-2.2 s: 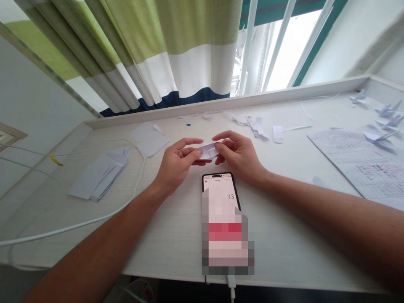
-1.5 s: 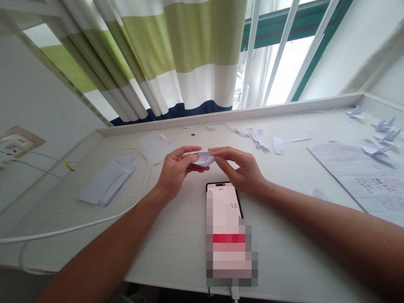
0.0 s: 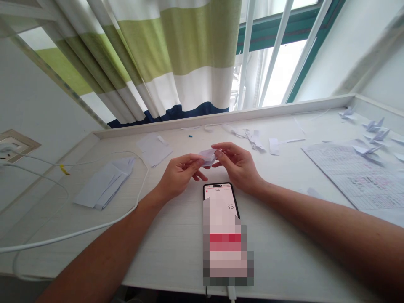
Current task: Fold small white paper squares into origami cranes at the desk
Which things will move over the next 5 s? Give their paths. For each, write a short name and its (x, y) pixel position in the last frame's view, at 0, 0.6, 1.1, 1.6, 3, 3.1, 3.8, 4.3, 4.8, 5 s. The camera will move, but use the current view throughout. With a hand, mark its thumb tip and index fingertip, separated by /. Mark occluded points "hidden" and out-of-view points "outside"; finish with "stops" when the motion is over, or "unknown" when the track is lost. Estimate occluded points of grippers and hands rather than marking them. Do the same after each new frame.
partly folded white origami paper: (208, 157) (209, 159) (206, 164) (206, 165) (203, 163) (203, 163) (203, 162) (207, 165) (206, 162) (206, 160)
left hand: (206, 159)/(207, 161) (205, 161)/(206, 161) (208, 160)/(202, 161) (206, 162)/(198, 164) (209, 168)/(203, 162) (208, 169)/(204, 166) (208, 168)/(206, 176) (209, 165)/(207, 177) (209, 160)/(208, 174) (205, 154)/(206, 170)
right hand: (213, 153)/(211, 148) (214, 148)/(213, 152) (207, 168)/(205, 163) (214, 165)/(214, 168) (211, 166)/(206, 159) (210, 167)/(206, 160) (211, 163)/(206, 161) (215, 157)/(210, 161) (211, 151)/(212, 155) (211, 151)/(212, 153)

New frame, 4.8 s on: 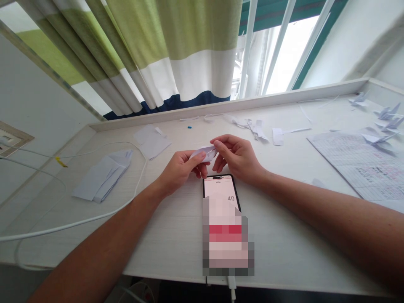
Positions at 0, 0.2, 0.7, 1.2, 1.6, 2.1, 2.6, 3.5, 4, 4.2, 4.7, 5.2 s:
partly folded white origami paper: (206, 153) (206, 151) (203, 142) (201, 137) (199, 139) (201, 139) (204, 141) (210, 152) (204, 152) (206, 152) (207, 153) (208, 155)
left hand: (208, 151)/(209, 166) (204, 144)/(206, 161) (211, 151)/(204, 144) (210, 147)/(207, 146) (208, 151)/(206, 155) (209, 151)/(208, 156) (210, 153)/(211, 159) (214, 162)/(203, 170) (201, 157)/(196, 156) (201, 160)/(204, 154) (205, 157)/(204, 158) (205, 158)/(205, 158)
right hand: (211, 141)/(212, 145) (211, 140)/(212, 144) (212, 136)/(212, 141) (206, 145)/(210, 147) (203, 154)/(204, 160) (204, 153)/(212, 159) (208, 151)/(213, 151) (218, 142)/(215, 144) (217, 151)/(211, 154) (216, 153)/(213, 156) (214, 154)/(213, 156) (212, 155)/(216, 159)

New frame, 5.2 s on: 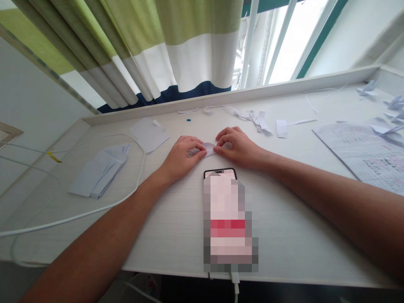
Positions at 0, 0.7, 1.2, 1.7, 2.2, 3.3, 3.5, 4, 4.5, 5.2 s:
partly folded white origami paper: (208, 149) (211, 148) (210, 149) (206, 150) (204, 151) (210, 157) (213, 158) stops
left hand: (205, 152)/(205, 152) (206, 152)/(212, 152) (206, 152)/(212, 152) (203, 147)/(203, 143) (196, 149)/(198, 148) (209, 152)/(206, 153) (211, 155)/(209, 156) (210, 155)/(209, 156) (209, 155)/(214, 156) (209, 156)/(215, 157)
right hand: (213, 148)/(217, 152) (227, 144)/(216, 143) (220, 147)/(215, 147) (219, 148)/(209, 152) (217, 150)/(209, 152) (214, 149)/(212, 147) (216, 152)/(212, 150) (219, 155)/(212, 149) (223, 152)/(216, 154) (225, 154)/(217, 155)

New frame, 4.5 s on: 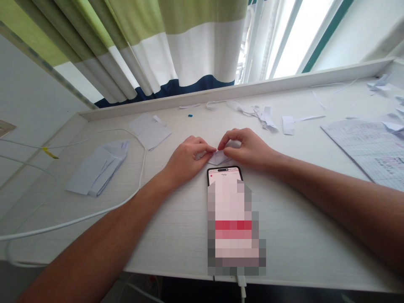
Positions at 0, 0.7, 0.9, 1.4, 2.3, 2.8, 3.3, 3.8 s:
partly folded white origami paper: (218, 157) (218, 157) (220, 157) (220, 157) (217, 148) (217, 151) stops
left hand: (212, 152)/(217, 153) (213, 153)/(218, 155) (220, 160)/(218, 155) (219, 160)/(214, 156) (218, 145)/(215, 147) (217, 141)/(213, 143) (215, 140)/(211, 140) (213, 139)/(210, 133)
right hand: (227, 150)/(219, 151) (230, 151)/(221, 152) (230, 151)/(221, 153) (218, 146)/(230, 153) (214, 138)/(216, 135) (214, 139)/(213, 142) (213, 140)/(212, 144) (211, 144)/(214, 145)

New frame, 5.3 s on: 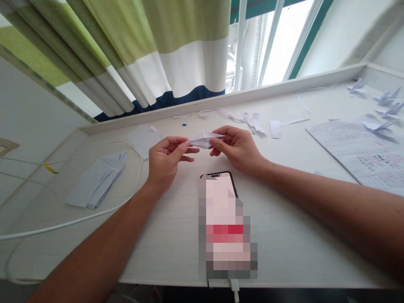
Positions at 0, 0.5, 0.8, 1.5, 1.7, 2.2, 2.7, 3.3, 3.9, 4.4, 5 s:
partly folded white origami paper: (204, 141) (203, 146) (203, 146) (203, 149) (205, 150) (206, 154) (211, 146) (211, 144) (210, 147) (207, 156) (204, 148)
left hand: (192, 141)/(188, 141) (199, 145)/(199, 142) (202, 145)/(201, 150) (207, 150)/(202, 156) (208, 151)/(204, 157) (209, 154)/(203, 161) (211, 157)/(204, 160) (207, 155)/(204, 156) (210, 151)/(195, 150) (225, 166)/(215, 159) (216, 154)/(212, 158)
right hand: (207, 138)/(210, 137) (205, 143)/(207, 144) (206, 140)/(209, 137) (204, 142)/(211, 151) (206, 137)/(212, 149) (206, 138)/(215, 155) (212, 130)/(218, 151) (214, 127)/(220, 149) (211, 130)/(218, 151) (203, 142)/(218, 160) (204, 141)/(212, 157)

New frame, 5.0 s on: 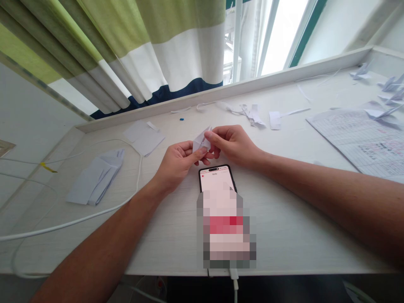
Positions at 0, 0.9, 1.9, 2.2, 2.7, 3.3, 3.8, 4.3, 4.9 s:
partly folded white origami paper: (201, 141) (201, 137) (196, 142) (197, 142) (199, 141) (200, 143) (200, 141) (200, 142) (196, 134)
left hand: (213, 147)/(209, 152) (202, 147)/(193, 136) (199, 148)/(196, 151) (198, 150)/(194, 152) (205, 148)/(197, 150) (205, 149)/(197, 141) (203, 149)/(201, 151) (200, 151)/(197, 154) (194, 136)/(186, 132)
right hand: (200, 134)/(209, 151) (200, 131)/(209, 141) (202, 145)/(200, 144) (205, 144)/(205, 146) (201, 145)/(205, 137) (202, 140)/(203, 137) (202, 140)/(200, 136) (205, 140)/(207, 142) (202, 133)/(212, 133)

